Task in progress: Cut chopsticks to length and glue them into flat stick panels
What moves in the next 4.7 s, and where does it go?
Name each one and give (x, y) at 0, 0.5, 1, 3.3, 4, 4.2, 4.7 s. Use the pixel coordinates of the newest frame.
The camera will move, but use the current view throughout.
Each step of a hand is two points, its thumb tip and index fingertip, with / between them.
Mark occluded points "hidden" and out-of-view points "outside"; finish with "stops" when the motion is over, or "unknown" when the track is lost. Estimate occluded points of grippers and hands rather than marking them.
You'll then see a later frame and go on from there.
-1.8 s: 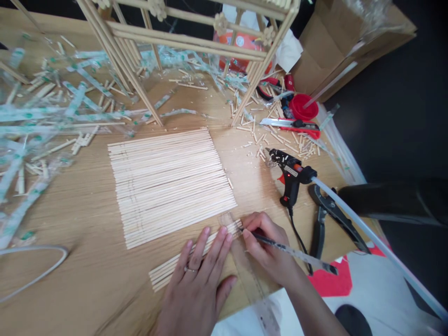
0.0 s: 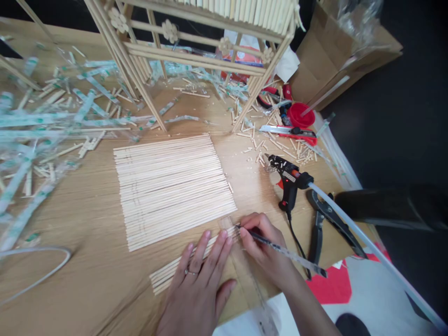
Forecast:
gel pen: (282, 250) (287, 252) (263, 241) (264, 170) stops
clear plastic ruler: (247, 276) (249, 278) (252, 284) hidden hidden hidden hidden
small bunch of wooden chopsticks: (196, 258) (196, 258) (196, 258) (200, 255) (198, 255) (198, 253) (196, 232)
left hand: (235, 279)/(232, 241) (235, 280)/(231, 242) (231, 277)/(234, 245) (229, 275)/(228, 241) (210, 245)/(214, 238) (211, 247)/(218, 244) (211, 235)/(207, 246)
right hand: (244, 232)/(247, 234) (251, 232)/(249, 230) (276, 254)/(271, 244) unknown

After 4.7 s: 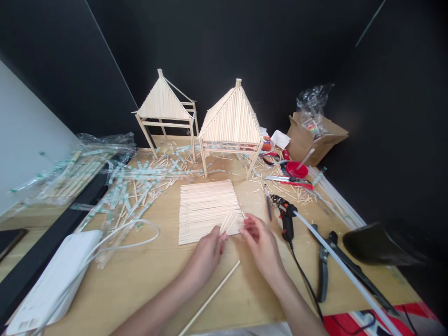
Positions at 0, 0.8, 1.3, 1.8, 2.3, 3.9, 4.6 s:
small bunch of wooden chopsticks: (219, 237) (213, 247) (215, 247) (215, 241) (219, 238) (176, 238) (169, 236)
black cutting pliers: (329, 253) (329, 253) (329, 253) (329, 253) (329, 253) (239, 248) (225, 243)
left hand: (228, 237)/(225, 248) (225, 232)/(224, 239) (226, 234)/(227, 233) (225, 236)/(225, 244) (227, 237)/(227, 243) (193, 232)/(189, 237) (185, 232)/(184, 239)
right hand: (244, 235)/(245, 224) (257, 259)/(248, 248) (225, 230)/(224, 226) (223, 228)/(223, 235) (230, 235)/(227, 236) (237, 267)/(237, 247) (237, 254)/(228, 230)

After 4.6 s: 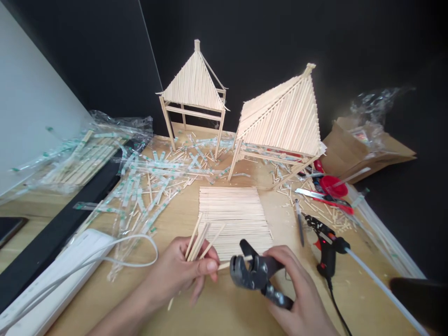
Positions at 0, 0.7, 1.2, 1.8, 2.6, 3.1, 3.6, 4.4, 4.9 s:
small bunch of wooden chopsticks: (195, 259) (198, 270) (198, 270) (198, 272) (205, 276) (222, 298) (220, 298) (221, 289) (218, 274)
black cutting pliers: (258, 273) (254, 293) (254, 290) (253, 292) (257, 291) (267, 292) (275, 293) (271, 284) (286, 253)
left hand: (219, 261)/(214, 265) (219, 292)/(216, 297) (219, 289)/(217, 293) (219, 294)/(218, 295) (227, 289)/(223, 300) (249, 293)/(242, 312) (247, 286)/(241, 299) (247, 279)/(238, 292) (240, 275)/(247, 274)
right hand: (273, 289)/(266, 258) (269, 285)/(261, 264) (266, 282)/(260, 261) (266, 280)/(259, 261) (268, 286)/(263, 263) unknown

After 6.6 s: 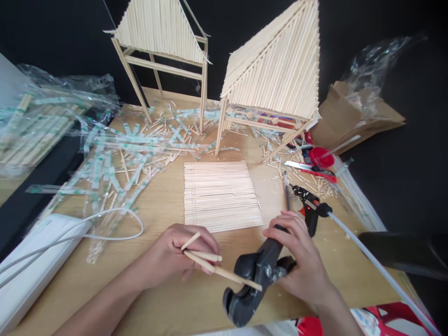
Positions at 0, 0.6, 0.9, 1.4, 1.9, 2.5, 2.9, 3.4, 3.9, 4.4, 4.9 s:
small bunch of wooden chopsticks: (198, 258) (199, 257) (201, 258) (203, 258) (212, 274) (221, 272) (211, 265) (204, 269) (212, 251) (205, 244) (207, 253)
black cutting pliers: (260, 275) (261, 277) (260, 276) (263, 274) (275, 280) (274, 262) (280, 247) (256, 200) (271, 201) (284, 237) (275, 246)
left hand: (214, 261)/(218, 268) (217, 267)/(219, 273) (218, 269)/(217, 272) (221, 270)/(220, 273) (234, 281)/(231, 294) (240, 264)/(240, 284) (233, 251)/(231, 269) (231, 260)/(225, 278) (227, 241)/(228, 243) (225, 242)/(221, 249) (228, 256)/(217, 254)
right hand: (270, 253)/(263, 235) (267, 253)/(260, 238) (266, 251)/(260, 236) (264, 249)/(261, 234) (286, 275)/(275, 250) (273, 272)/(276, 278) (274, 261)/(281, 269) (232, 224)/(241, 214) (242, 220)/(252, 213) (274, 248)/(274, 233) (284, 258)/(275, 237)

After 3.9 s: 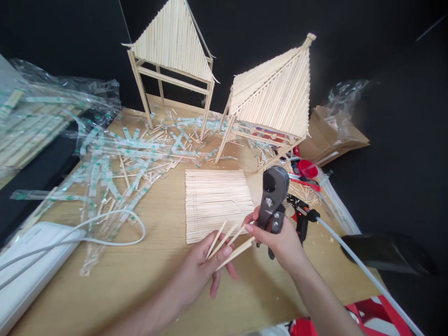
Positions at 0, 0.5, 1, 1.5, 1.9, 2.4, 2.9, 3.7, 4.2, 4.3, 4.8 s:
small bunch of wooden chopsticks: (218, 256) (212, 250) (214, 258) (217, 261) (216, 265) (215, 263) (215, 262) (212, 260) (211, 246) (211, 247) (216, 241)
black cutting pliers: (272, 207) (282, 240) (274, 250) (271, 269) (269, 277) (267, 277) (268, 267) (281, 230) (261, 214) (261, 215) (272, 214)
left hand: (233, 245)/(231, 248) (231, 247)/(226, 254) (235, 260)/(222, 259) (237, 269)/(230, 270) (235, 274)/(231, 274) (237, 276)/(231, 276) (240, 268)/(229, 273) (236, 248)/(223, 258) (209, 247)/(224, 236) (211, 246)/(224, 239) (227, 240)/(219, 260)
right hand: (247, 224)/(254, 218) (274, 251)/(273, 237) (282, 260)/(274, 240) (280, 265)/(270, 243) (278, 264)/(268, 243) (274, 259)/(265, 242) (276, 254)/(269, 241) (260, 240)/(263, 247) (241, 235)/(247, 233) (242, 232)/(247, 232) (252, 227)/(254, 228)

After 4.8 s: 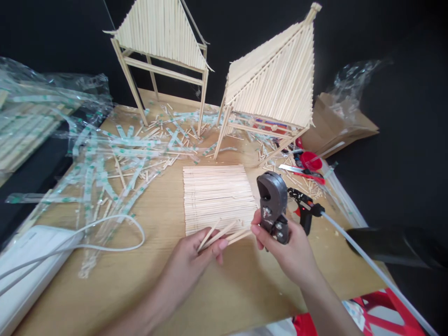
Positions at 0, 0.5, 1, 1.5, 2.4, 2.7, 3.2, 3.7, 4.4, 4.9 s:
small bunch of wooden chopsticks: (215, 240) (216, 245) (220, 266) (221, 269) (220, 266) (217, 250) (209, 238) (208, 236) (216, 249) (219, 266)
black cutting pliers: (274, 211) (291, 222) (280, 281) (276, 288) (275, 281) (265, 244) (265, 212) (262, 209) (275, 242) (274, 265)
left hand: (227, 239)/(219, 259) (230, 244)/(222, 256) (234, 276)/(228, 279) (233, 283)/(229, 284) (233, 277)/(226, 280) (232, 247)/(221, 256) (202, 242)/(223, 222) (207, 239)/(221, 217) (224, 249)/(236, 247) (223, 262)/(236, 267)
right hand: (252, 225)/(254, 226) (274, 237)/(272, 232) (282, 257)/(275, 240) (277, 256)/(272, 243) (268, 248)/(269, 240) (265, 240)/(265, 241) (243, 227)/(245, 227) (241, 218)/(241, 223) (280, 245)/(273, 231) (286, 248)/(276, 232)

